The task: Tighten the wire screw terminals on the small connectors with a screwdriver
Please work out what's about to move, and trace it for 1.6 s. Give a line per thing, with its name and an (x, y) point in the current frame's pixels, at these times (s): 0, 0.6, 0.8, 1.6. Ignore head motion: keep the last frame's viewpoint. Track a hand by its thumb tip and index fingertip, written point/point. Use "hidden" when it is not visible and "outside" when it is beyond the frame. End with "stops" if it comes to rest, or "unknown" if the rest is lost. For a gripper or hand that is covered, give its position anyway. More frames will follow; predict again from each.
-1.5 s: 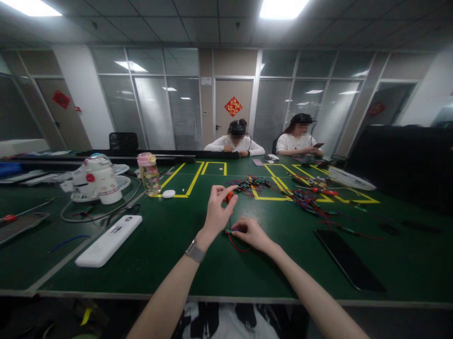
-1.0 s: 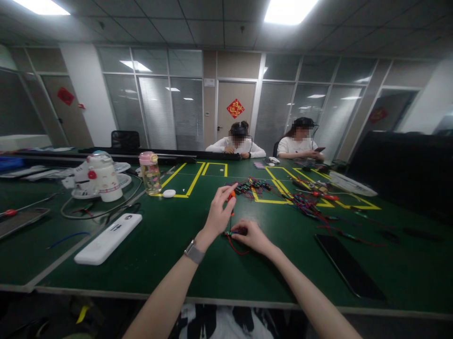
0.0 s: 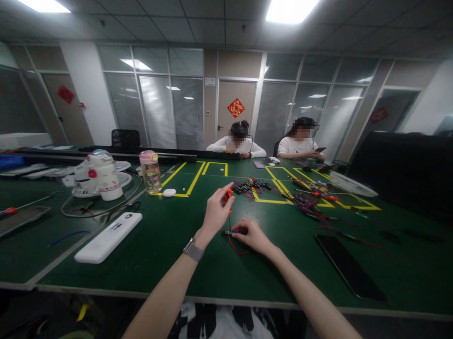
left hand: (233, 198)/(233, 184) (232, 197)/(232, 184) (235, 201)/(238, 185) (236, 199)/(238, 193)

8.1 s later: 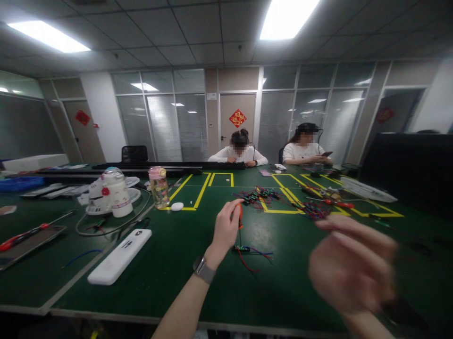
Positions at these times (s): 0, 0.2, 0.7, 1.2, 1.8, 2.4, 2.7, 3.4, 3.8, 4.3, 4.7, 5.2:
left hand: (238, 207)/(244, 201) (239, 207)/(244, 200) (245, 210)/(247, 205) (239, 208)/(246, 200) (241, 208)/(247, 201) (243, 210)/(246, 203) (243, 209)/(248, 201) (247, 212)/(249, 205) (240, 208)/(245, 196) stops
right hand: (302, 243)/(291, 222) (254, 233)/(249, 225) (243, 250)/(243, 250) (243, 251)/(239, 247) (242, 249)/(242, 248) (245, 251)/(242, 249) stops

